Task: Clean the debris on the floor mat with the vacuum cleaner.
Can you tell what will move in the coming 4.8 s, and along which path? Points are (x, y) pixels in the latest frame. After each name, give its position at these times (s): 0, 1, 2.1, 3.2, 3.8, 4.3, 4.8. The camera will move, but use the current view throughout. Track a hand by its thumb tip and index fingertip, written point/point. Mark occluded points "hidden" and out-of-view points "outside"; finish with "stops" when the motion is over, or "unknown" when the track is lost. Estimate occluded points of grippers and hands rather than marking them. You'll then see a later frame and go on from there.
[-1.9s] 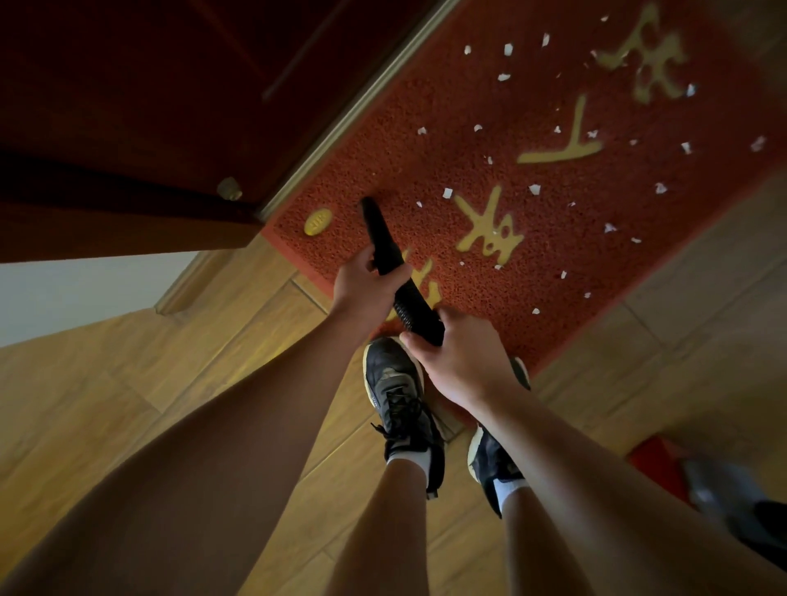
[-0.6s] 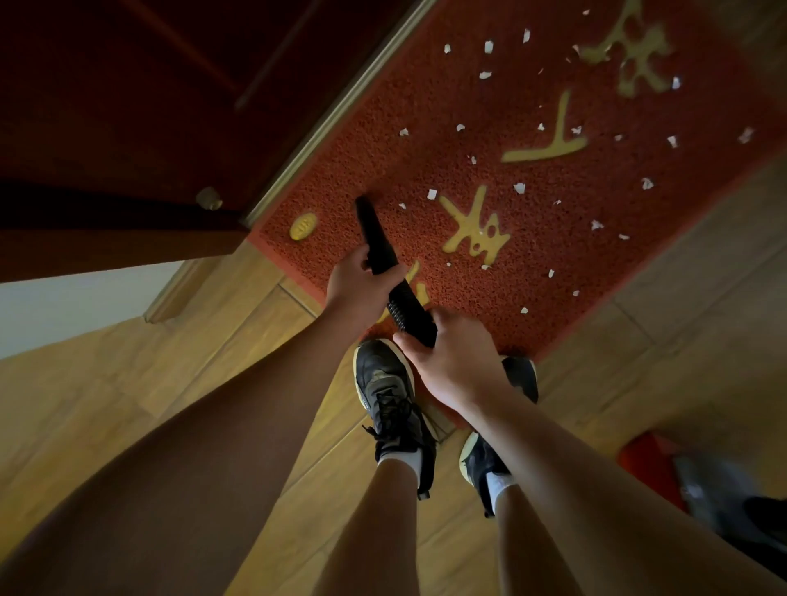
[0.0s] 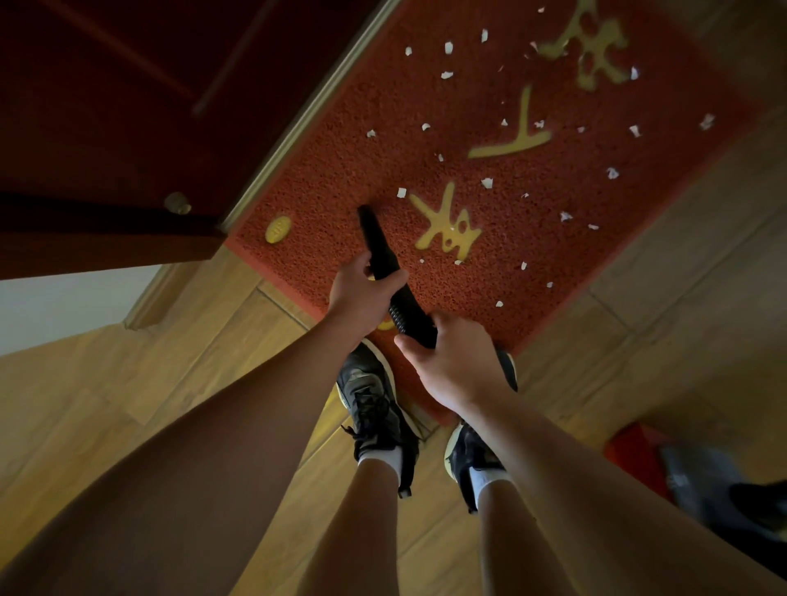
black vacuum hose with crevice nozzle: (392, 278) (441, 272) (437, 306) (492, 342) (502, 321) (496, 310) (517, 355)
left hand: (410, 266)/(389, 254) (450, 262)/(434, 248) (446, 295)/(426, 277) (500, 332)/(487, 321) (506, 311)/(494, 300) (502, 300)/(489, 292) (522, 343)/(509, 333)
right hand: (398, 330)/(425, 338) (447, 328)/(469, 338) (442, 366)/(467, 375) (503, 402)/(518, 409) (512, 380)/(529, 396) (502, 367)/(520, 386) (526, 415)/(540, 431)

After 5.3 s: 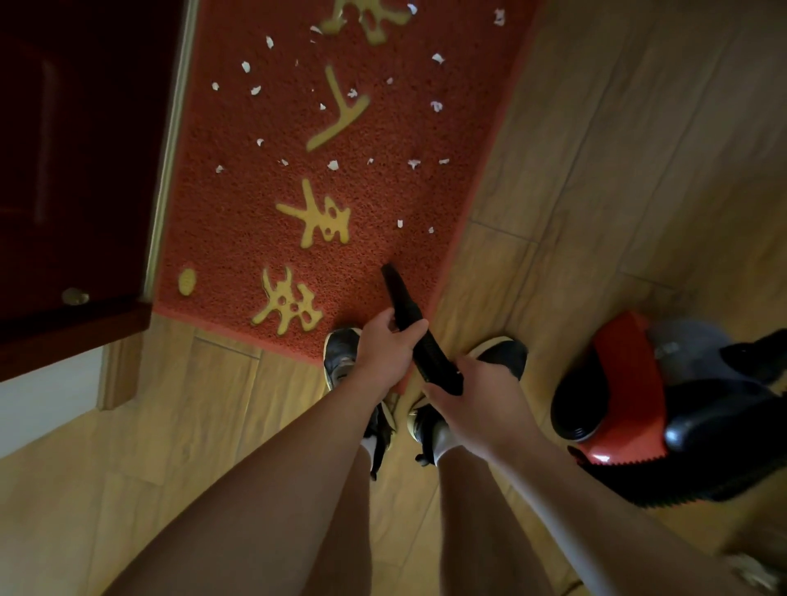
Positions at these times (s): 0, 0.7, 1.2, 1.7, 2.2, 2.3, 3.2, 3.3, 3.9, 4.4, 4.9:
black vacuum hose with crevice nozzle: (416, 327) (457, 299) (438, 283) (424, 254) (425, 220) (429, 221) (447, 198) (436, 194) (400, 187) (357, 186) (330, 184)
left hand: (424, 317)/(411, 310) (464, 292)/(450, 282) (446, 276)/(433, 271) (433, 245)/(422, 239) (437, 214)/(431, 213) (441, 215)/(434, 214) (454, 191)/(443, 191) (444, 187)/(434, 188) (409, 178)/(401, 180) (367, 177)/(361, 181) (341, 174)/(334, 181)
right hand: (426, 379)/(447, 393) (465, 350)/(485, 370) (446, 332)/(467, 351) (426, 302)/(443, 320) (423, 267)/(433, 285) (426, 268)/(440, 287) (452, 242)/(468, 264) (444, 238)/(463, 259) (416, 227)/(437, 240) (376, 222)/(398, 236) (347, 218)/(369, 232)

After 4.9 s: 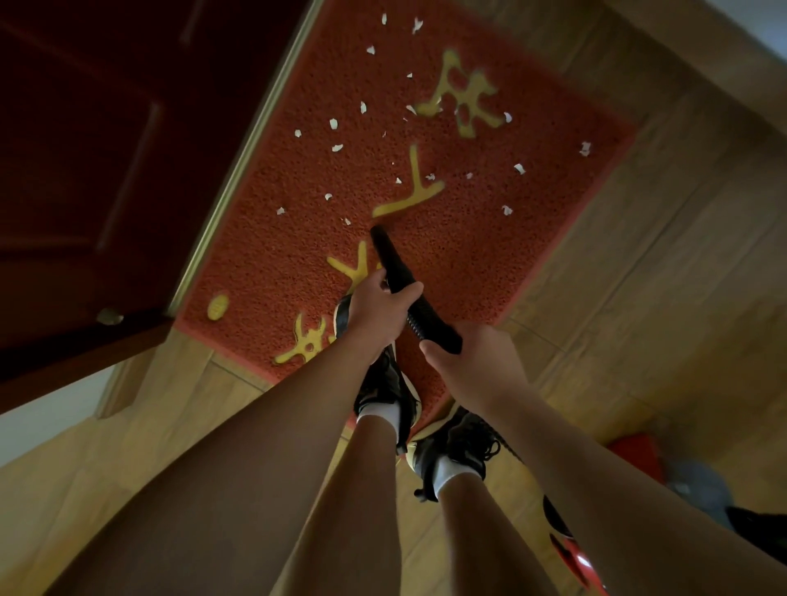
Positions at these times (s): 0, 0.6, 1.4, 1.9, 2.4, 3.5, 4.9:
black vacuum hose with crevice nozzle: (409, 290) (371, 278) (346, 247) (310, 251) (294, 256) (311, 257) (324, 195)
left hand: (418, 277)/(405, 273) (380, 266)/(364, 258) (358, 240)/(346, 235) (326, 240)/(315, 242) (308, 246)/(302, 247) (326, 247)/(321, 250) (339, 189)/(332, 193)
right hand: (425, 339)/(445, 359) (384, 324)/(409, 341) (358, 290)/(382, 306) (322, 290)/(341, 296) (306, 296)/(325, 303) (323, 297)/(341, 306) (337, 236)/(358, 249)

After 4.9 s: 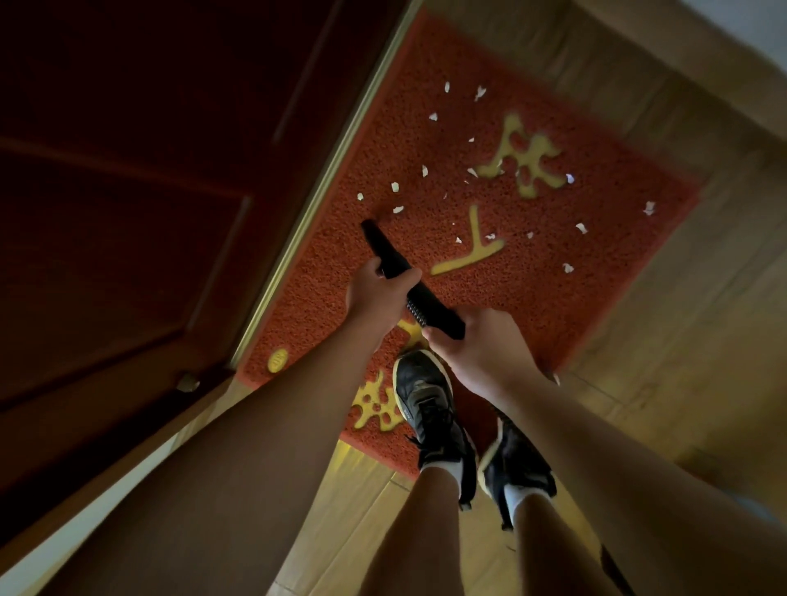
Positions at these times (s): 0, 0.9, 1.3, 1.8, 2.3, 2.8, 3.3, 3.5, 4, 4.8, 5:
black vacuum hose with crevice nozzle: (406, 279) (407, 256) (427, 250) (430, 267) (451, 277) (486, 295) (501, 315) (510, 319) (543, 324) (587, 335) (597, 342)
left hand: (416, 267)/(404, 266) (417, 246)/(405, 242) (436, 242)/(420, 235) (438, 259)/(424, 253) (458, 268)/(443, 260) (489, 288)/(479, 281) (504, 307)/(493, 293) (512, 311)/(504, 299) (551, 314)/(528, 299) (584, 326)/(576, 316) (595, 333)/(582, 324)
right hand: (427, 326)/(451, 342) (424, 304)/(444, 317) (443, 301)/(462, 317) (448, 317)/(467, 329) (468, 329)/(487, 347) (500, 349)/(517, 367) (518, 370)/(529, 388) (526, 375)/(537, 393) (556, 382)/(563, 399) (597, 393)/(606, 417) (610, 401)/(612, 420)

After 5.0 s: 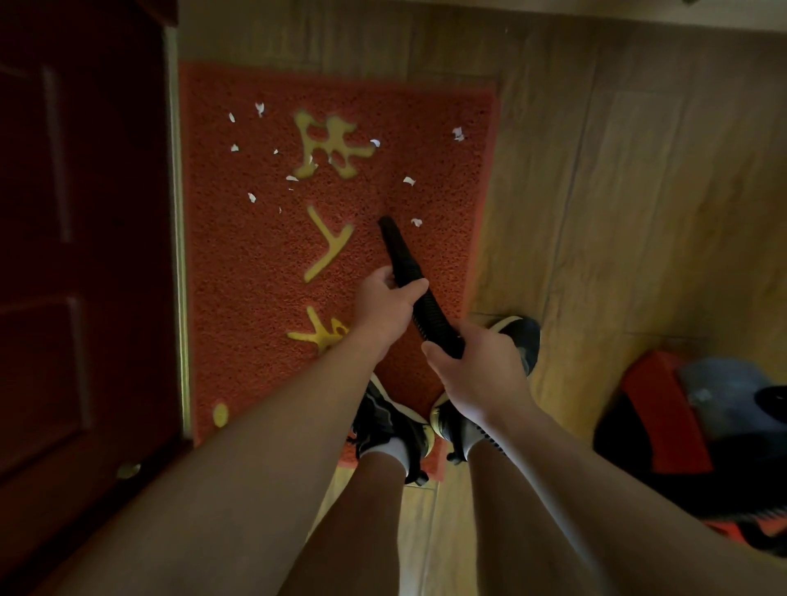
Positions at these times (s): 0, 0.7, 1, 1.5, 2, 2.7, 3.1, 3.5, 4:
black vacuum hose with crevice nozzle: (414, 286) (455, 275) (455, 248) (479, 217) (516, 197) (471, 204) (438, 204) (413, 195) (399, 194)
left hand: (422, 277)/(416, 272) (458, 267)/(452, 264) (458, 244)/(452, 239) (480, 213)/(475, 211) (516, 196)/(508, 193) (474, 203)/(470, 200) (443, 202)/(438, 199) (422, 190)/(415, 188) (410, 192)/(404, 190)
right hand: (427, 338)/(441, 354) (469, 326)/(485, 344) (473, 299)/(488, 317) (500, 266)/(516, 285) (540, 245)/(553, 267) (491, 257)/(507, 278) (458, 252)/(473, 273) (432, 241)/(449, 260) (416, 238)/(432, 256)

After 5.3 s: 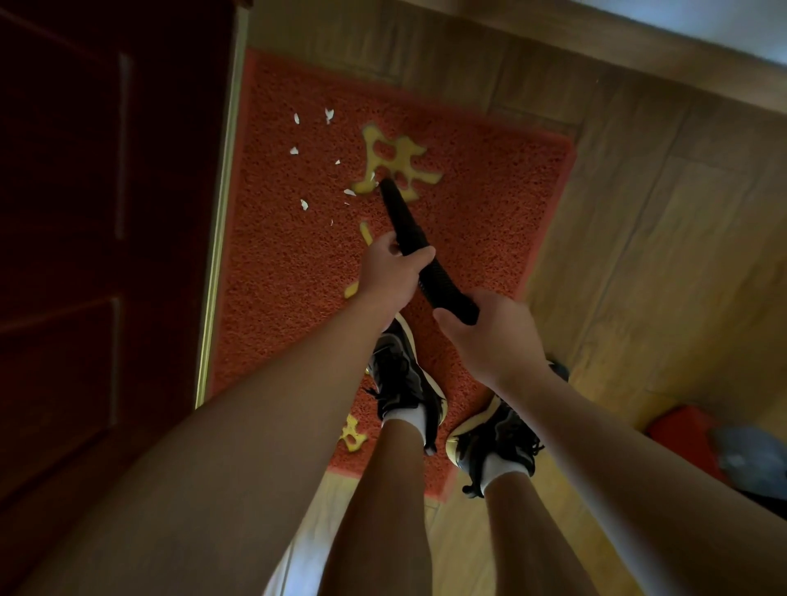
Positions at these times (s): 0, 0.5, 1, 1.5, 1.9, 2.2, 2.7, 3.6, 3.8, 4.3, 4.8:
black vacuum hose with crevice nozzle: (422, 253) (415, 256) (408, 250) (406, 246) (401, 245) (401, 248) (398, 260) (395, 241) (396, 249) (399, 263) (383, 273)
left hand: (429, 244)/(420, 237) (423, 248)/(414, 240) (418, 242)/(411, 235) (416, 238)/(408, 228) (413, 236)/(403, 227) (412, 239)/(404, 230) (410, 250)/(398, 242) (405, 234)/(398, 226) (406, 241)/(397, 236) (411, 252)/(396, 245) (392, 264)/(383, 255)
right hand: (440, 306)/(458, 325) (433, 309)/(451, 324) (426, 302)/(446, 320) (424, 297)/(446, 319) (420, 294)/(440, 315) (417, 297)/(439, 320) (415, 310)/(438, 332) (411, 290)/(429, 313) (413, 299)/(432, 321) (417, 313)/(438, 334) (403, 323)/(424, 340)

